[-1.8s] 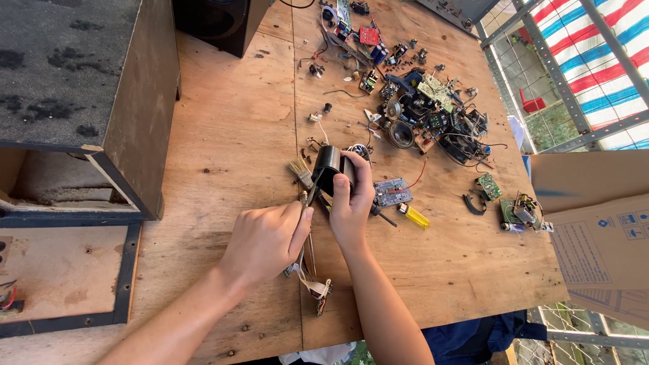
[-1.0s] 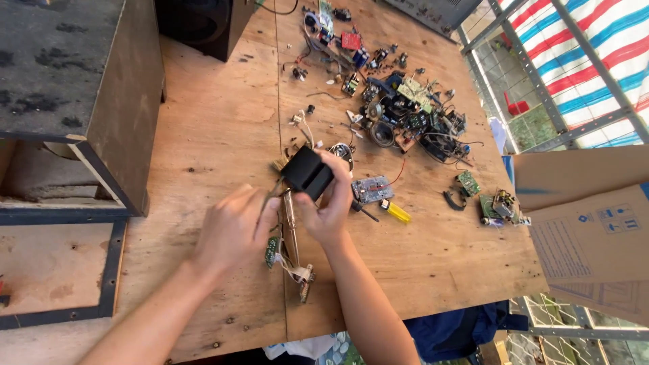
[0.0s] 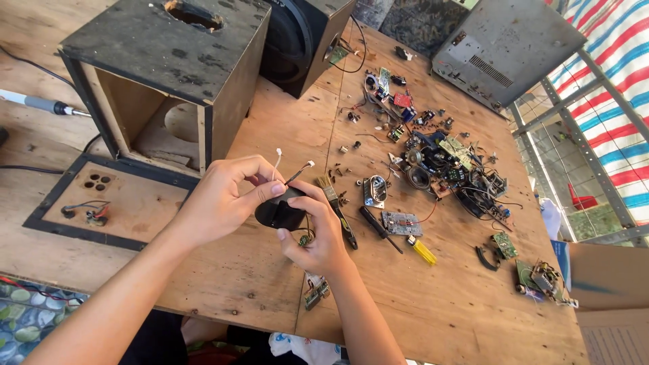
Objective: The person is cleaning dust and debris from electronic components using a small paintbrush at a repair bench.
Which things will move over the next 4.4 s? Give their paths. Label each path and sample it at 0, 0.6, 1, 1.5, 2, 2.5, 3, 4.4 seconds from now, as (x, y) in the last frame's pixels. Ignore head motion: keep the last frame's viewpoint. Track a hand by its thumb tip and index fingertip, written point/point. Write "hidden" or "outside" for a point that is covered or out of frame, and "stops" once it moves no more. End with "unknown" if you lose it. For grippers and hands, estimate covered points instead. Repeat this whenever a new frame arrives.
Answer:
black transformer with wires and attached circuit boards: (280, 209) (287, 205) (332, 188) (321, 189) (328, 182) (325, 182) (294, 181) (284, 164)
small black-handled paintbrush: (337, 210) (337, 210) (337, 210) (337, 210) (337, 210) (337, 210) (337, 210) (318, 177)
left hand: (281, 186)/(278, 195) (268, 120)/(263, 129) (301, 161)/(310, 137) (306, 212)/(281, 168) (297, 194)/(297, 216) (310, 176)/(296, 170) (291, 188)/(288, 172) (272, 166)/(269, 183)
right hand: (280, 227)/(292, 203) (294, 219)/(286, 207) (351, 193)/(349, 178) (341, 196)/(339, 180) (343, 186)/(348, 179) (341, 182)/(346, 181) (376, 177)/(371, 173) (330, 190)/(326, 184)

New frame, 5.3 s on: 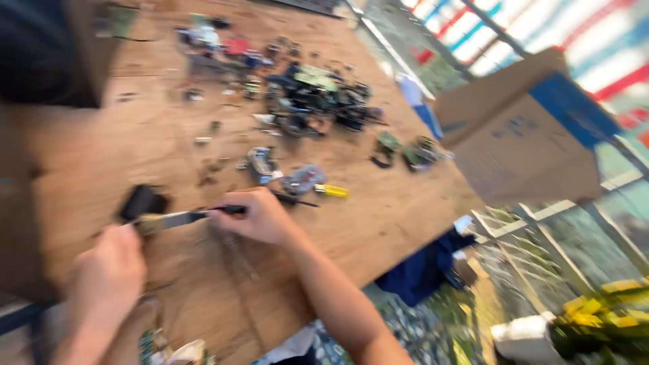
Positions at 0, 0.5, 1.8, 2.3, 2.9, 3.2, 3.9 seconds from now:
black transformer with wires and attached circuit boards: (143, 206) (134, 205) (183, 226) (177, 223) (192, 216) (184, 217) (175, 222)
small black-handled paintbrush: (193, 216) (207, 205) (198, 203) (197, 208) (196, 203) (196, 195) (225, 185)
left hand: (129, 234)/(128, 254) (115, 234)/(127, 252) (171, 244)/(161, 253) (164, 240)/(163, 241) (178, 235)/(172, 233) (172, 240)/(165, 236) (164, 241)/(156, 242)
right hand: (212, 218)/(211, 213) (225, 208)/(223, 205) (213, 207)/(214, 199) (210, 198)/(209, 199) (208, 185)/(207, 190) (209, 174)/(207, 182) (248, 173)/(240, 178)

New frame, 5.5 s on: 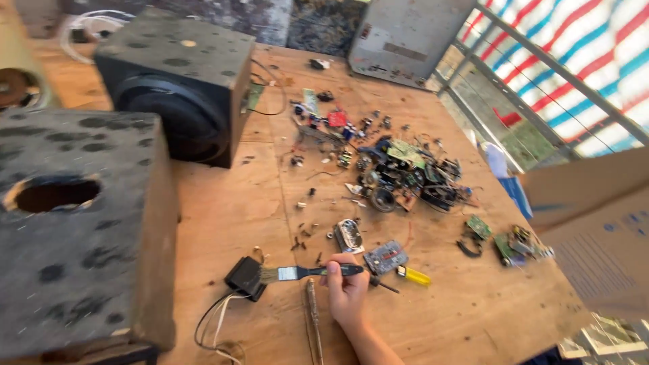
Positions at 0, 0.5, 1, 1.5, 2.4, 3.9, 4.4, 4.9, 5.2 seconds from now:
small black-handled paintbrush: (310, 272) (305, 272) (321, 277) (327, 279) (326, 277) (306, 269) (296, 279) (304, 270) (313, 261)

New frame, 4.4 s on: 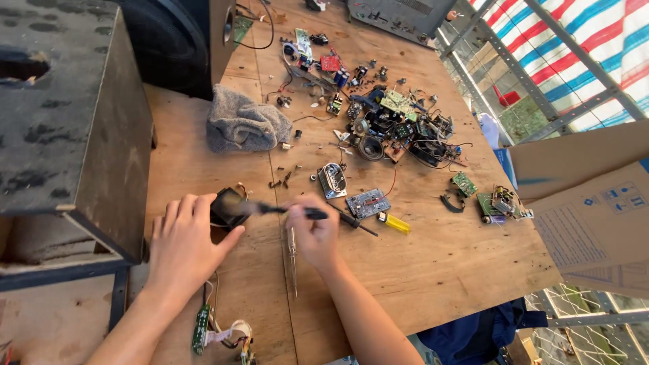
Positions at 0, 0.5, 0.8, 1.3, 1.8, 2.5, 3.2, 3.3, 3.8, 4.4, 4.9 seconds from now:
small black-handled paintbrush: (272, 209) (280, 200) (291, 193) (279, 194) (279, 193) (285, 190) (291, 194) (288, 195) (282, 200) stops
left hand: (241, 230)/(211, 199) (238, 237)/(211, 197) (232, 236)/(207, 198) (232, 234)/(207, 196) (233, 238)/(209, 198) stops
right hand: (302, 200)/(293, 206) (305, 196)/(298, 196) (313, 190)/(306, 191) (302, 198)/(293, 189) (300, 200)/(289, 191) (304, 192)/(291, 187) (314, 193)/(298, 189) (316, 193)/(298, 190) (309, 199)/(293, 196) stops

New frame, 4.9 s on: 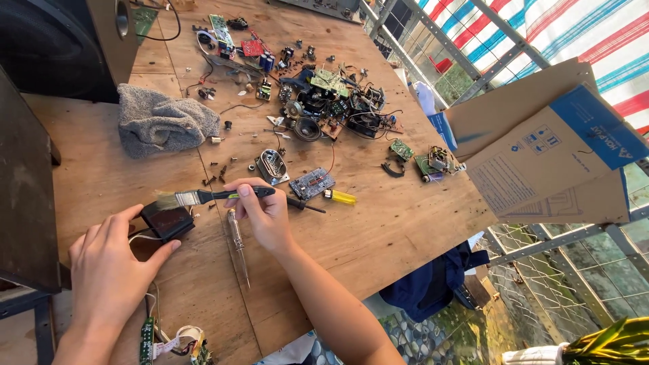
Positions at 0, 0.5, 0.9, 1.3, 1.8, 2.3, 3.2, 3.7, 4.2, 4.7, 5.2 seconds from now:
small black-handled paintbrush: (214, 196) (214, 195) (210, 197) (208, 198) (210, 193) (215, 209) (214, 212) (210, 197) (228, 210) (233, 214) (228, 187)
left hand: (175, 246)/(139, 209) (175, 247)/(139, 209) (175, 247)/(140, 209) (176, 246)/(140, 209) (176, 247)/(141, 209) (177, 247)/(140, 209) (175, 250)/(145, 210) (179, 248)/(147, 206) (180, 248)/(148, 208) stops
right hand: (243, 187)/(226, 188) (242, 187)/(225, 188) (240, 189)/(224, 191) (237, 190)/(222, 189) (237, 188)/(222, 188) (241, 186)/(225, 194) (236, 190)/(223, 199) (238, 188)/(227, 195) (247, 180)/(237, 195) (246, 179)/(236, 198) (254, 175)/(241, 193)

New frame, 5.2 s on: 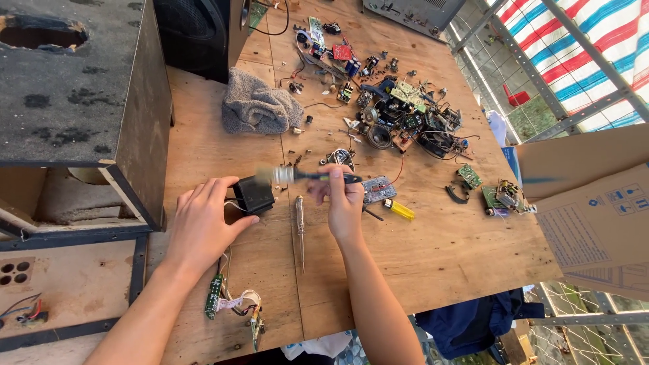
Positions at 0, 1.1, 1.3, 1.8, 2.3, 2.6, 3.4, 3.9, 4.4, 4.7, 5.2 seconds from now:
small black-handled paintbrush: (307, 175) (308, 196) (310, 199) (311, 189) (306, 179) (307, 198) (308, 201) (301, 196) (298, 186) (306, 187) (296, 181)
right hand: (333, 169)/(317, 184) (333, 172)/(316, 189) (335, 172)/(319, 186) (337, 169)/(320, 186) (335, 168)/(319, 179) (329, 171)/(315, 184) (326, 173)/(311, 189) (321, 175)/(309, 188) (322, 171)/(308, 185) (331, 170)/(315, 183) (317, 172)/(306, 175)

